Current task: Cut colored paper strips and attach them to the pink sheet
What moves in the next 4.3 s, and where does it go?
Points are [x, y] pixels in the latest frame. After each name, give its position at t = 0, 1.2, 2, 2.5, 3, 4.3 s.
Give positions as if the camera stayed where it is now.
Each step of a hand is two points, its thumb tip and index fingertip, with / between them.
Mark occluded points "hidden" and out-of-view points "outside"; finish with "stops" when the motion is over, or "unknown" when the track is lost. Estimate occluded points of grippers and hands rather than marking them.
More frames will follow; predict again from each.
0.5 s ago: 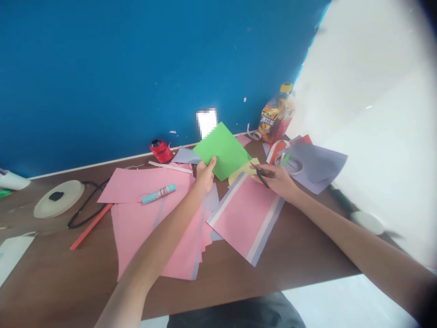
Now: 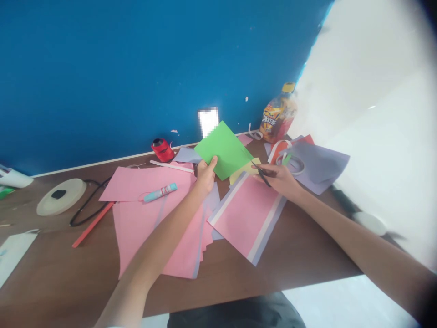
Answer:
black-handled scissors: [262, 174] [261, 173] [261, 170] [272, 164] [263, 173] [261, 174]
right hand: [253, 177]/[251, 169] [256, 177]/[252, 170] [256, 176]/[253, 170] [263, 167]/[262, 160] [259, 177]/[256, 174] [260, 183]/[255, 179]

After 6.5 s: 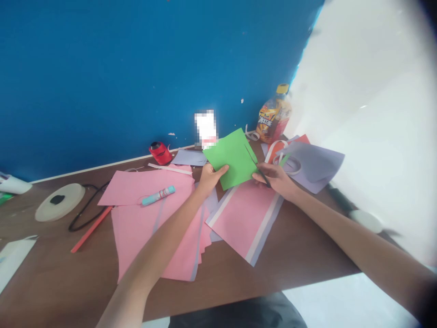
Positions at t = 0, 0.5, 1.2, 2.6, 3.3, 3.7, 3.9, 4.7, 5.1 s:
green paper sheet: [231, 159] [231, 157] [231, 158] [237, 167] [234, 162] [232, 161] [231, 161] [241, 171] [240, 173]
left hand: [229, 167]/[227, 161] [228, 167]/[227, 161] [228, 167]/[226, 160] [234, 174]/[232, 165] [230, 170]/[228, 161] [229, 168]/[227, 161] [229, 168]/[225, 159] [237, 180]/[237, 166] [237, 181]/[236, 167]

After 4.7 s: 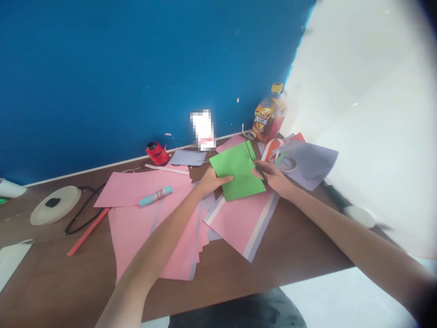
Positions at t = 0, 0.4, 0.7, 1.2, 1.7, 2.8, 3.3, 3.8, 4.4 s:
green paper sheet: [237, 170] [237, 172] [236, 172] [235, 170] [225, 162] [186, 162] stops
black-handled scissors: [257, 169] [258, 169] [256, 169] [256, 169] [254, 171] [245, 183] [258, 165] [252, 163] [249, 170]
narrow green paper strip: [251, 150] [250, 151] [249, 151] [249, 150] [247, 152] [235, 165] [221, 155] [222, 159] [235, 166]
left hand: [234, 179]/[234, 165] [234, 180]/[233, 166] [234, 179]/[233, 166] [233, 178]/[232, 165] [222, 167]/[220, 159] [223, 165]/[223, 166] [213, 158]/[214, 162] [218, 160]/[214, 163] [232, 170]/[226, 174]
right hand: [250, 172]/[249, 171] [249, 173]/[248, 171] [249, 173]/[247, 170] [250, 173]/[247, 169] [250, 174]/[247, 168] [249, 186]/[240, 178] [259, 168]/[257, 163] [255, 169]/[256, 155] [260, 169]/[256, 171]

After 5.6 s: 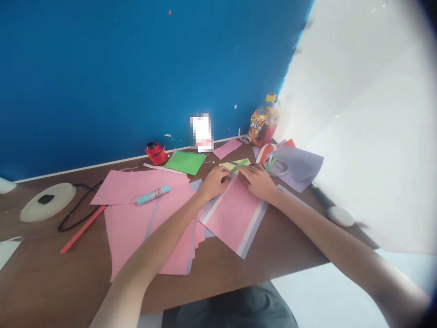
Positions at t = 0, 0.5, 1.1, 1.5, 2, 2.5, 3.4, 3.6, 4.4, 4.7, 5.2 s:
right hand: [247, 178]/[235, 169] [244, 178]/[231, 171] [240, 175]/[227, 170] [238, 174]/[226, 172] [238, 174]/[226, 172] [238, 175]/[227, 173] [237, 173]/[228, 174] [237, 173]/[227, 174] [239, 173]/[225, 169] [237, 172]/[223, 164] [239, 174]/[221, 167]

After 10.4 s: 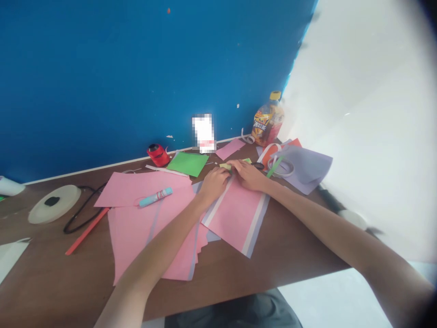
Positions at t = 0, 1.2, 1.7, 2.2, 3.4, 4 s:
white tape backing strip: [218, 203] [218, 203] [218, 203] [218, 203] [216, 204] [216, 215]
right hand: [242, 176]/[226, 166] [241, 176]/[229, 171] [243, 178]/[232, 172] [240, 176]/[230, 170] [232, 195]/[231, 189] [235, 243]/[227, 231]

